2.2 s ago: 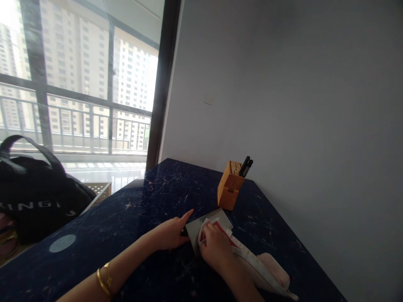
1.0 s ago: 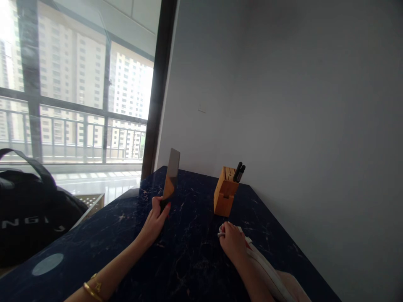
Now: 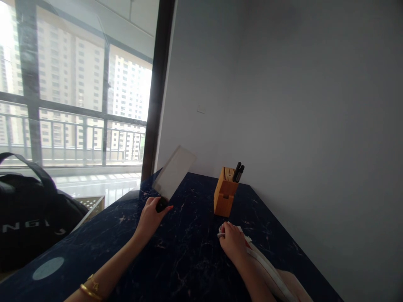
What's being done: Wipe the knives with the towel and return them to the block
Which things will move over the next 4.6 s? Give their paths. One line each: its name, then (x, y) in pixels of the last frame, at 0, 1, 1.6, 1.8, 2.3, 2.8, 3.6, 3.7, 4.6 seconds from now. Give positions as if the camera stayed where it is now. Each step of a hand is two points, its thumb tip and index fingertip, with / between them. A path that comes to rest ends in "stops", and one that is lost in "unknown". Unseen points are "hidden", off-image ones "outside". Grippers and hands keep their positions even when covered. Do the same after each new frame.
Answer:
steel cleaver with black handle: (171, 178) (189, 209) (196, 229) (195, 228) (195, 230) (202, 233) (201, 233) (203, 233) (199, 234)
white and red towel: (267, 270) (268, 271) (246, 259) (235, 252) (242, 257) (250, 264) (252, 263) (244, 260) (241, 254)
left hand: (171, 205)/(166, 203) (180, 226)/(173, 224) (188, 250)/(176, 241) (188, 248)/(176, 241) (190, 249)/(177, 241) (197, 257)/(183, 246) (197, 253)/(184, 246) stops
right hand: (226, 235)/(222, 233) (233, 222)/(230, 219) (212, 229)/(210, 223) (197, 235)/(192, 233) (206, 237)/(201, 225) (215, 224)/(213, 215) (215, 234)/(208, 224) (206, 239)/(198, 227) (208, 232)/(200, 221)

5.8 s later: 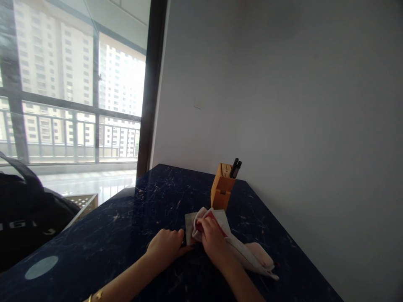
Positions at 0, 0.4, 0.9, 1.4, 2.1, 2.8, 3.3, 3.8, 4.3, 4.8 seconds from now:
steel cleaver with black handle: (196, 227) (200, 226) (199, 226) (198, 226) (208, 228) (206, 228) (205, 225) (202, 228) (191, 200) (164, 190)
white and red towel: (238, 247) (255, 254) (266, 260) (248, 256) (231, 251) (237, 265) (237, 263) (248, 266) (265, 267) (257, 261)
left hand: (192, 245)/(180, 240) (192, 245)/(180, 239) (191, 243)/(179, 238) (190, 244)/(179, 237) (193, 248)/(183, 241) (190, 250)/(182, 241) (190, 247)/(183, 241) (195, 248)/(182, 242) (184, 221)/(174, 225) (181, 212)/(185, 222)
right hand: (206, 232)/(196, 224) (221, 221)/(215, 211) (229, 228)/(223, 222) (211, 231)/(203, 223) (197, 232)/(189, 222) (200, 245)/(191, 242) (199, 242)/(191, 241) (211, 236)/(205, 232) (232, 224)/(231, 222) (183, 246)/(186, 226)

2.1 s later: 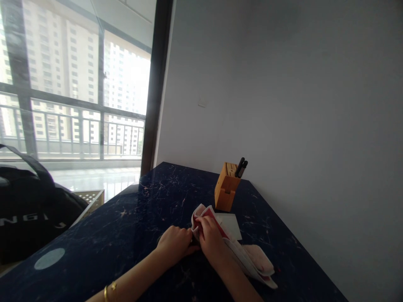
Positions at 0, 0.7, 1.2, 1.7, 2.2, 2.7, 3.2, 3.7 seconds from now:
steel cleaver with black handle: (213, 226) (211, 226) (210, 223) (207, 227) (197, 199) (171, 188) (176, 208) (172, 207)
white and red towel: (238, 250) (244, 264) (244, 262) (255, 265) (271, 267) (264, 261) (264, 261) (269, 263)
left hand: (199, 246)/(188, 239) (196, 248)/(187, 239) (195, 245)/(188, 238) (201, 246)/(188, 239) (190, 219)/(180, 223) (188, 210)/(192, 220) (187, 210)/(182, 231) (182, 207)/(179, 221)
right hand: (202, 230)/(195, 220) (205, 243)/(197, 240) (204, 240)/(197, 239) (216, 235)/(210, 231) (236, 223)/(236, 221) (189, 243)/(192, 224) (219, 230)/(213, 229) (238, 231)/(235, 227)

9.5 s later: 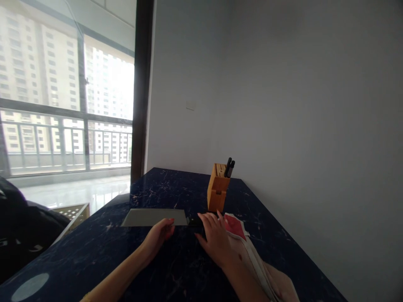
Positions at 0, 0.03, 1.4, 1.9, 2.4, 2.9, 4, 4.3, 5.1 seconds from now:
steel cleaver with black handle: (164, 217) (165, 218) (168, 211) (170, 214) (172, 218) (175, 220) (179, 217) (178, 218) (181, 219)
white and red towel: (255, 260) (255, 260) (259, 263) (259, 262) (252, 259) (241, 254) stops
left hand: (173, 219)/(173, 233) (173, 219)/(173, 233) (171, 213)/(171, 208) (175, 218)/(175, 214) (179, 222)/(180, 219) (184, 224)/(186, 221) (188, 227)/(191, 219) (187, 227)/(190, 220) (190, 231)/(194, 219)
right hand: (200, 230)/(198, 215) (198, 230)/(197, 217) (221, 226)/(219, 223) (224, 224)/(226, 225) (220, 218)/(217, 216) (204, 222)/(201, 223) (207, 222)/(204, 220) (206, 225)/(203, 222) (210, 221)/(208, 217)

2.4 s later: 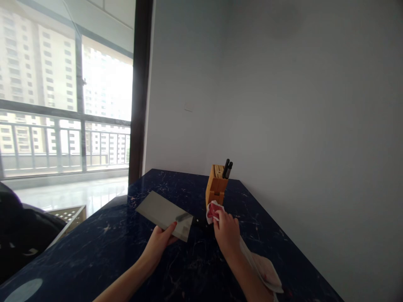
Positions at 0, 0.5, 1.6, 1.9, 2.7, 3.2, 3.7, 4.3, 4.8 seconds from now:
steel cleaver with black handle: (171, 219) (173, 221) (177, 218) (176, 219) (179, 220) (179, 221) (173, 217) (156, 203) (175, 215)
white and red towel: (249, 258) (238, 253) (238, 255) (237, 254) (239, 255) (238, 255) (242, 258) (248, 261) (213, 252)
left hand: (178, 223)/(178, 220) (182, 225)/(184, 221) (186, 228)/(189, 220) (185, 228)/(188, 221) (188, 231)/(192, 220) (188, 231)/(191, 222) (181, 224)/(181, 220) (161, 209)/(160, 202) (173, 221)/(176, 216)
right hand: (218, 219)/(216, 216) (202, 223)/(200, 223) (205, 223)/(202, 221) (204, 225)/(201, 223) (209, 221)/(206, 217) (207, 223)/(205, 219) (211, 225)/(207, 222) (213, 228)/(209, 227) (209, 215)/(205, 207)

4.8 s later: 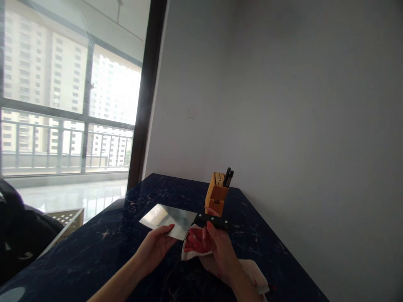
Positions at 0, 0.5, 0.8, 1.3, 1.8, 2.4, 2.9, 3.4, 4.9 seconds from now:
steel cleaver with black handle: (176, 222) (228, 175) (233, 167) (222, 164) (215, 172) stops
white and red towel: (217, 262) (208, 250) (208, 250) (208, 250) (208, 250) (208, 250) (208, 250) (226, 260) (234, 256)
small knife with black handle: (227, 177) (227, 177) (227, 177) (227, 177) (227, 177) (226, 168) (194, 202) (164, 217) (193, 244)
left hand: (173, 228)/(176, 224) (177, 229)/(182, 229) (178, 239)/(184, 239) (177, 241)/(185, 240) (177, 244)/(186, 243) (178, 243)/(185, 244) (181, 232)/(191, 247) (173, 224)/(178, 232) (187, 249)/(188, 261)
right hand: (210, 224)/(206, 216) (254, 164)/(250, 163) (253, 151)/(249, 152) (225, 142)/(229, 147) (214, 162)/(221, 165) (226, 158)/(228, 156) (200, 219)/(193, 211) (196, 251)/(186, 238) (202, 239)/(197, 238)

